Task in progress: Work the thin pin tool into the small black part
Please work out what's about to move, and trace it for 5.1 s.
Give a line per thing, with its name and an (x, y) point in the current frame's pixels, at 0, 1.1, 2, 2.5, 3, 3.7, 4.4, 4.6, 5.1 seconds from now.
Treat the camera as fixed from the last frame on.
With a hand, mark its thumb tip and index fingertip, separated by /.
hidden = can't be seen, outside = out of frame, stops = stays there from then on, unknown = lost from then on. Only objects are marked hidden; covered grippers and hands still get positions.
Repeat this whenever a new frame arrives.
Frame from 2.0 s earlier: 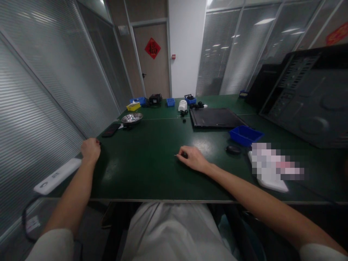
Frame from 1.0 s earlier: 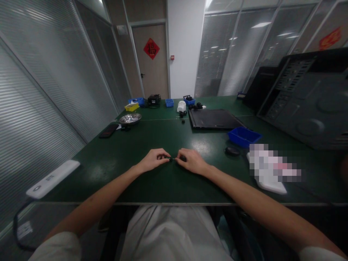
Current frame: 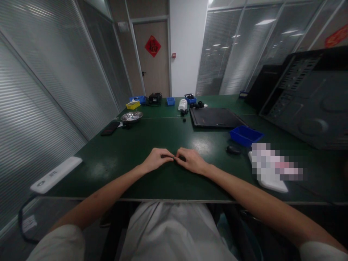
small black part: (170, 157) (169, 156) (97, 142) stops
left hand: (174, 160)/(176, 159) (170, 157)/(173, 156) (97, 142)/(98, 141) stops

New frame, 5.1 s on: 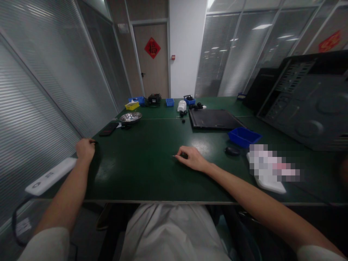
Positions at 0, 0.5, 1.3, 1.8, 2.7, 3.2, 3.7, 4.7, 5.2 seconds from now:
small black part: (95, 143) (167, 154) (171, 157) (170, 154) (170, 156) (169, 158) (169, 158) (98, 143) (91, 145)
left hand: (95, 143)/(95, 142) (164, 153)/(168, 150) (171, 159)/(174, 157) (170, 157)/(173, 156) (170, 155)/(174, 154) (167, 156)/(171, 156) (169, 161)/(173, 159) (99, 144)/(98, 141) (92, 145)/(92, 144)

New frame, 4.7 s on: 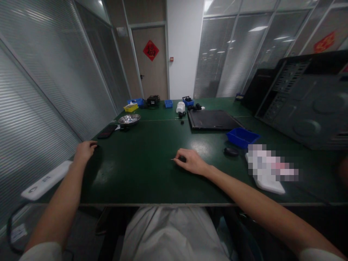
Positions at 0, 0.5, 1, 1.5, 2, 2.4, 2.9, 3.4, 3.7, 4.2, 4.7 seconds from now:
small black part: (96, 146) (89, 148) (88, 148) (90, 150) (143, 144) (167, 158) (167, 158) (169, 157) (169, 160) stops
left hand: (97, 146)/(96, 144) (89, 148)/(90, 146) (89, 148)/(87, 148) (90, 149)/(86, 149) (143, 145)/(142, 145) (169, 161)/(168, 160) (169, 161)/(171, 159) (169, 160)/(171, 157) (170, 163)/(173, 161) (169, 158)/(170, 157) (170, 164)/(174, 157)

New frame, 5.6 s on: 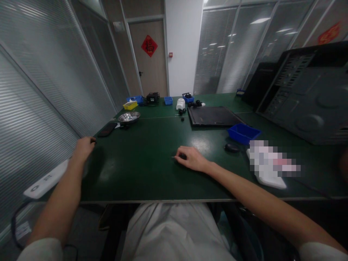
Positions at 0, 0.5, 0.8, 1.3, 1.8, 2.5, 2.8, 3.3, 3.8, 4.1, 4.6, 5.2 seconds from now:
small black part: (95, 141) (91, 145) (90, 146) (89, 145) (89, 145) (96, 143) (150, 144) (167, 154) (169, 156) stops
left hand: (98, 144)/(98, 141) (91, 147)/(90, 145) (91, 147)/(90, 145) (91, 147)/(91, 146) (91, 147)/(90, 146) (96, 144)/(97, 142) (148, 145)/(151, 143) (169, 158)/(172, 152) (170, 159)/(172, 156) stops

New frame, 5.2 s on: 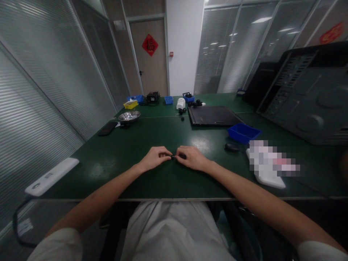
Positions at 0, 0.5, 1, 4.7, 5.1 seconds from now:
small black part: (170, 156) (169, 156) (168, 153) (90, 143) (91, 146)
left hand: (171, 158)/(172, 156) (172, 158)/(174, 157) (170, 152)/(171, 151) (92, 146)/(93, 146) (91, 145)/(88, 146)
right hand: (177, 158)/(178, 158) (176, 158)/(176, 158) (176, 158)/(176, 158) (181, 148)/(176, 147) (180, 148)/(176, 147)

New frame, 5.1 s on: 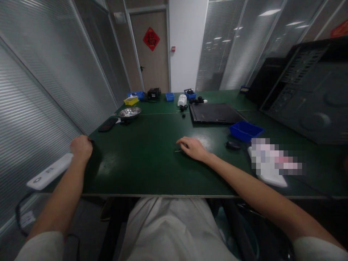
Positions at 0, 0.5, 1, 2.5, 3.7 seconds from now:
small black part: (91, 141) (131, 134) (168, 152) stops
left hand: (91, 141)/(89, 141) (130, 136)/(131, 135) (161, 145)/(167, 144) (171, 154)/(174, 153) (170, 152)/(173, 153)
right hand: (181, 145)/(177, 144) (178, 148)/(176, 146) (179, 150)/(177, 148) (175, 154)/(175, 154) (175, 154)/(176, 154)

